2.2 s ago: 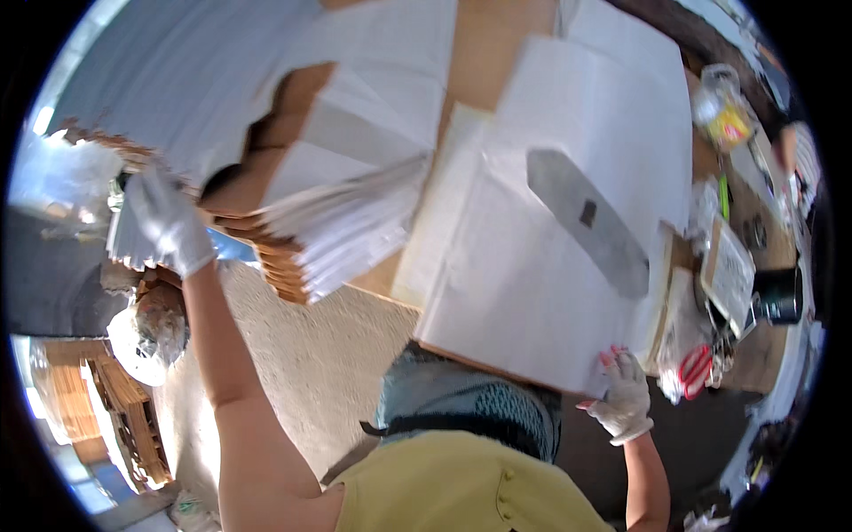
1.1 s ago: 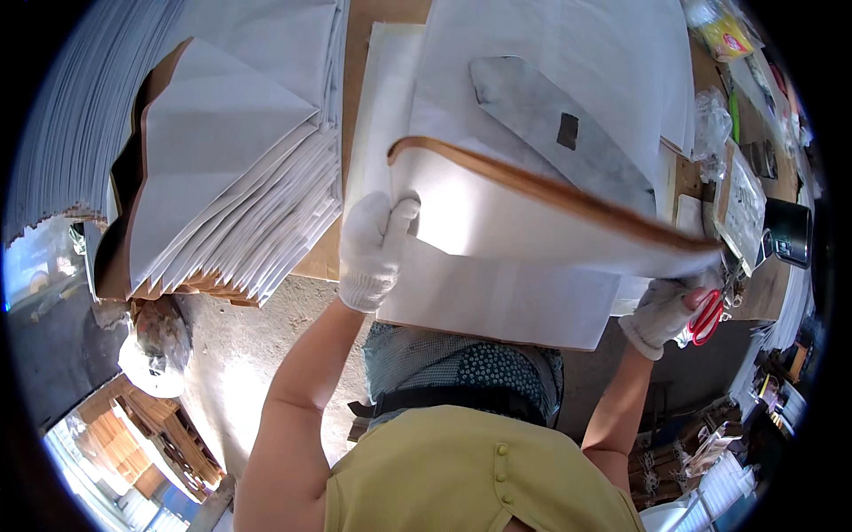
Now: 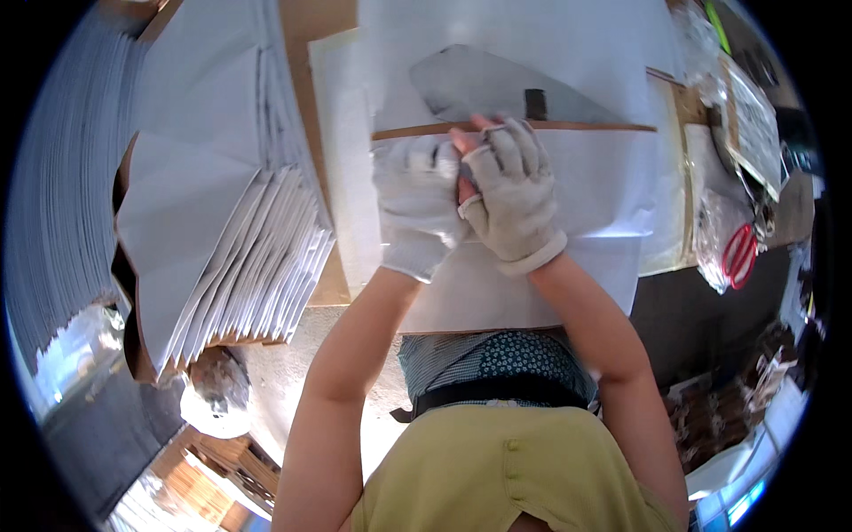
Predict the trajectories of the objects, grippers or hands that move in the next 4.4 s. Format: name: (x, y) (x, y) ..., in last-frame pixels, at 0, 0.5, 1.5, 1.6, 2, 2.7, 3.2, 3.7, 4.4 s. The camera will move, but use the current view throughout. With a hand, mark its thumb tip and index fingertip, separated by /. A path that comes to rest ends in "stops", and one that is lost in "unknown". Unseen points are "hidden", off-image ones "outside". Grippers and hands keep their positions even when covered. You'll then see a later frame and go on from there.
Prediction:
flat grey metal template plate: (519, 96) (519, 96) (519, 96) (519, 96) (519, 96) (519, 96) (519, 96) (519, 96) (583, 178)
white paper bag with brown lining: (519, 153) (514, 130) (532, 155) (532, 160) (522, 186) (508, 190) (504, 194) (516, 178) (509, 127)
left hand: (470, 179)/(451, 154) (520, 189)/(512, 126) (574, 221)/(583, 205) (568, 222)/(563, 203) (571, 198)/(551, 183) (559, 156)/(535, 139) (444, 208)/(422, 158) (512, 176)/(478, 118) (438, 257)/(417, 213)
right hand: (471, 181)/(463, 132) (616, 160)/(632, 123) (646, 218)/(643, 212) (651, 232)/(653, 224) (598, 258)/(608, 221) (567, 245)/(584, 192) (526, 189)/(524, 135) (520, 334)/(490, 314) (695, 204)/(697, 183)

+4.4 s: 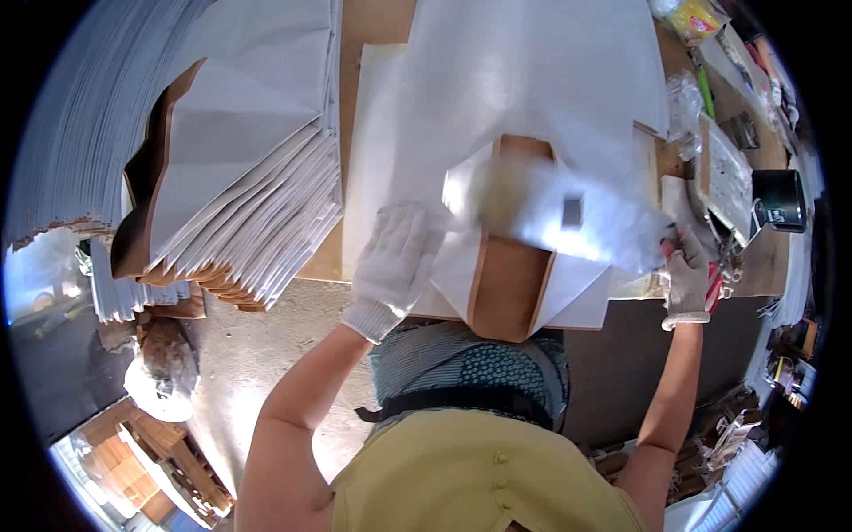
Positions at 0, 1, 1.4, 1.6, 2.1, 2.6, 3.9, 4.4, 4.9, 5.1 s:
flat grey metal template plate: (566, 213) (501, 240) (510, 219) (514, 211) (543, 105) stops
white paper bag with brown lining: (513, 153) (513, 193) (511, 194) (509, 187) (507, 189) (509, 182) (220, 66) (233, 119) stops
white paper bag with brown lining: (579, 313) (579, 313) (579, 313) (579, 313) (579, 313) (579, 313) (579, 313) (508, 152) (521, 150) (517, 147)
left hand: (431, 254)/(421, 209) (447, 275)/(453, 265) (454, 249)/(456, 208) (473, 206)/(473, 156) (467, 236)/(487, 224) (486, 225)/(489, 199) (92, 158)/(103, 160) (287, 273)/(298, 254) (405, 188)/(396, 206) (407, 183)/(393, 200)
right hand: (664, 242)/(667, 226) (584, 258)/(587, 233) (571, 276)/(578, 234) (575, 255)/(584, 188) (572, 261)/(572, 223) (514, 221)/(514, 189) (638, 174)/(645, 152) (612, 328)/(609, 304) (654, 207)/(650, 201) (633, 192)/(630, 186)

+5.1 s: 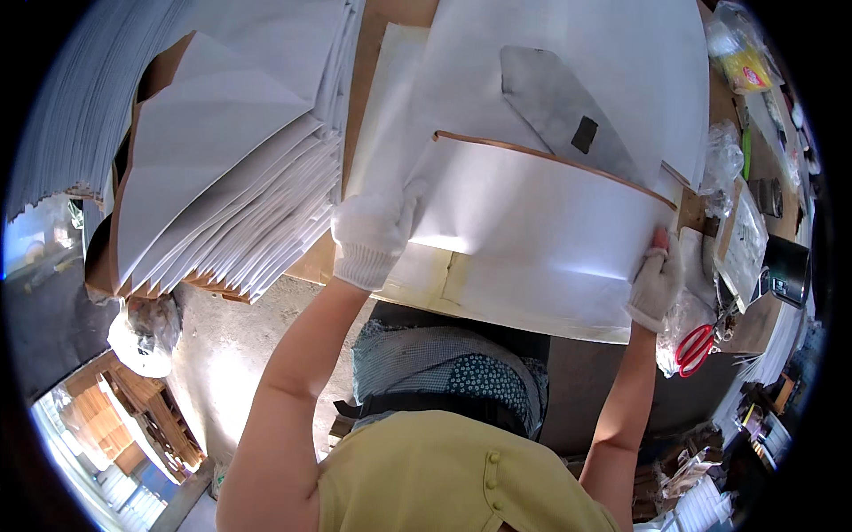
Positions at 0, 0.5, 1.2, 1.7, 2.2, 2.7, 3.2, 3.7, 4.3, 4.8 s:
white paper bag with brown lining: (546, 173) (535, 165) (548, 178) (585, 198) (651, 262) (614, 242) (602, 219) (583, 221) (573, 220) (547, 205)
left hand: (417, 187)/(399, 201) (473, 199)/(482, 175) (482, 207)/(476, 171) (491, 238)/(510, 182) (524, 256)/(565, 219) (494, 283)/(471, 271) (558, 249)/(565, 242) (579, 191)/(552, 189) (573, 190)/(546, 169) (434, 182)/(444, 149)
right hand: (651, 238)/(649, 229) (647, 224)/(641, 227) (500, 202)/(522, 161) (635, 232)/(654, 211) (637, 266)/(645, 255) (651, 254)/(644, 230) (620, 284)/(629, 262) (564, 288)/(598, 249) (539, 294)/(560, 248) (544, 221)/(569, 169)

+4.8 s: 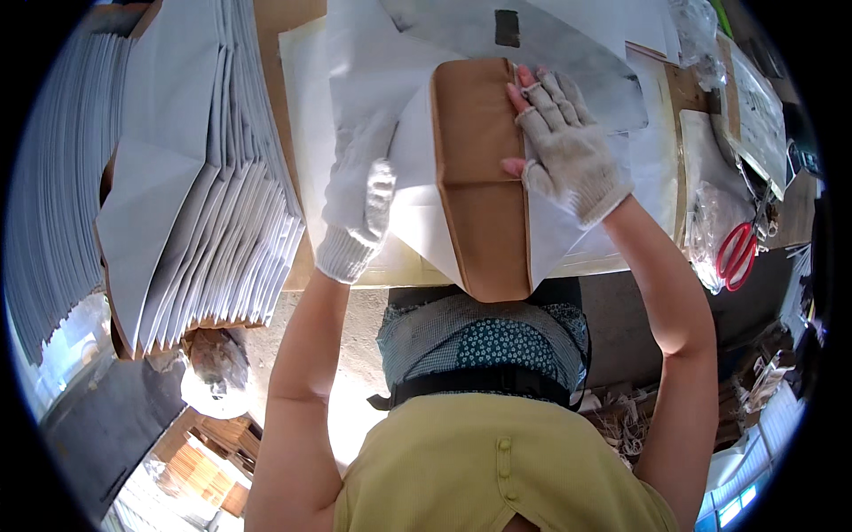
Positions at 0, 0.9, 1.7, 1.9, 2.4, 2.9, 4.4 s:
flat grey metal template plate: (519, 37) (519, 37) (519, 35) (550, 37) (490, 179) (481, 181) (574, 185)
white paper bag with brown lining: (479, 140) (457, 137) (494, 78) (472, 71) (468, 111) (468, 111) (487, 113)
left hand: (382, 159)/(378, 124) (412, 150)/(391, 106) (463, 176)/(434, 113) (432, 202)/(403, 149) (386, 224)/(382, 192) (418, 238)/(411, 221) (456, 193)/(464, 178)
right hand: (510, 155)/(516, 89) (513, 181)/(504, 151) (609, 107)/(633, 85) (670, 113)/(673, 100) (618, 175)/(624, 156) (602, 150)/(603, 133) (582, 199)/(573, 152)

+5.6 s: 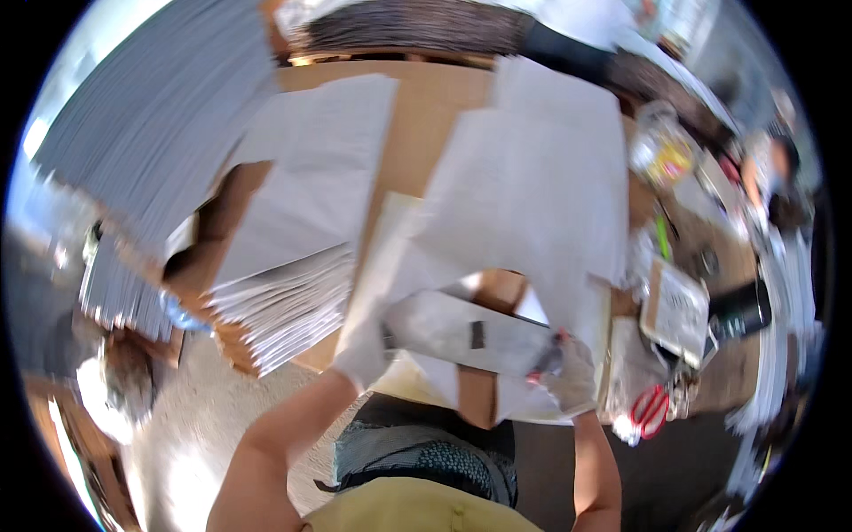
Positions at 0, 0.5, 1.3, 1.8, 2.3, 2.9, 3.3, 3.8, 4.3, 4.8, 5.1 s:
flat grey metal template plate: (473, 335) (596, 153) (577, 170) (496, 313) (527, 239) stops
white paper bag with brown lining: (486, 253) (313, 182) (330, 187) stops
white paper bag with brown lining: (572, 133) (572, 133) (563, 141) (497, 300) (497, 334) (478, 315) (464, 294) (464, 285) (490, 298) (558, 321) (515, 313)
small stack of flat white paper bags: hidden (522, 234) (515, 227) (565, 383) (533, 451) (458, 404) stops
left hand: (404, 319)/(405, 309) (179, 172)/(179, 158) (132, 254)/(123, 237) (378, 338)/(366, 311) (368, 346)/(381, 334) (368, 355)/(387, 348) (400, 315)/(383, 335) (447, 336)/(449, 309) (454, 343)/(449, 307) (475, 309)/(492, 277) (475, 388)/(491, 375)
right hand: (540, 368)/(555, 340) (629, 235)/(645, 218) (551, 245)/(547, 241) (470, 427)/(475, 395) (572, 353)/(580, 337) (562, 419)/(558, 416) (590, 353)/(585, 353) (580, 346)/(583, 351) (505, 335)/(522, 305) (574, 325)/(592, 306) (542, 355)/(546, 345)

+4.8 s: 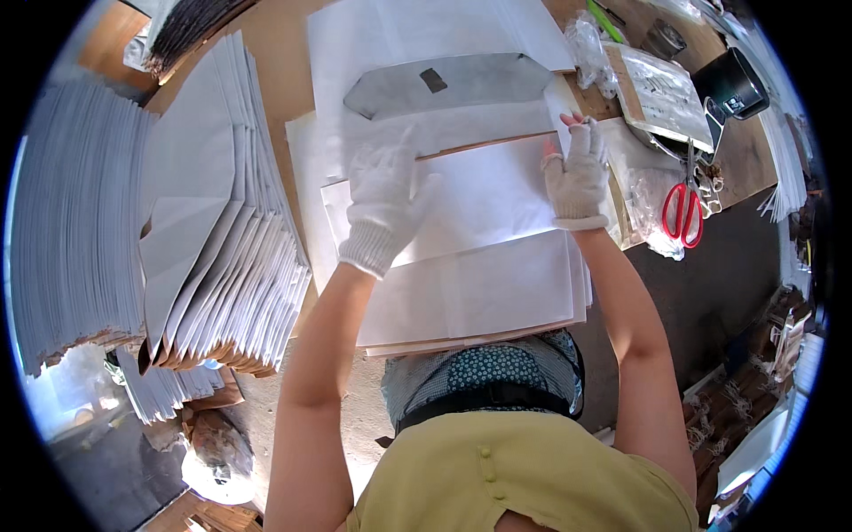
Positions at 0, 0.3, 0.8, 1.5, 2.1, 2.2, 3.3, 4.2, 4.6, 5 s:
flat grey metal template plate: (446, 84) (446, 84) (446, 84) (446, 84) (446, 84) (446, 84) (446, 84) (458, 86) (501, 98) (469, 246)
white paper bag with brown lining: (446, 153) (441, 168) (465, 180) (456, 215) (459, 211) (463, 209) (452, 218) (465, 144) (438, 164) (443, 180)
left hand: (423, 188)/(418, 144) (457, 277)/(461, 255) (515, 248)/(511, 237) (477, 191)/(468, 198) (474, 177)/(463, 167) (459, 182)/(452, 167) (399, 239)/(380, 206) (445, 246)/(418, 202) (412, 279)/(389, 243) (387, 293)/(376, 271)
right hand: (545, 151)/(553, 122) (516, 202)/(514, 188) (573, 207)/(570, 200) (533, 265)/(537, 224) (510, 266)/(512, 218) (510, 264)/(514, 214) (485, 228)/(466, 193) (516, 100)/(533, 73) (601, 130)/(601, 109) (579, 221)/(580, 200)

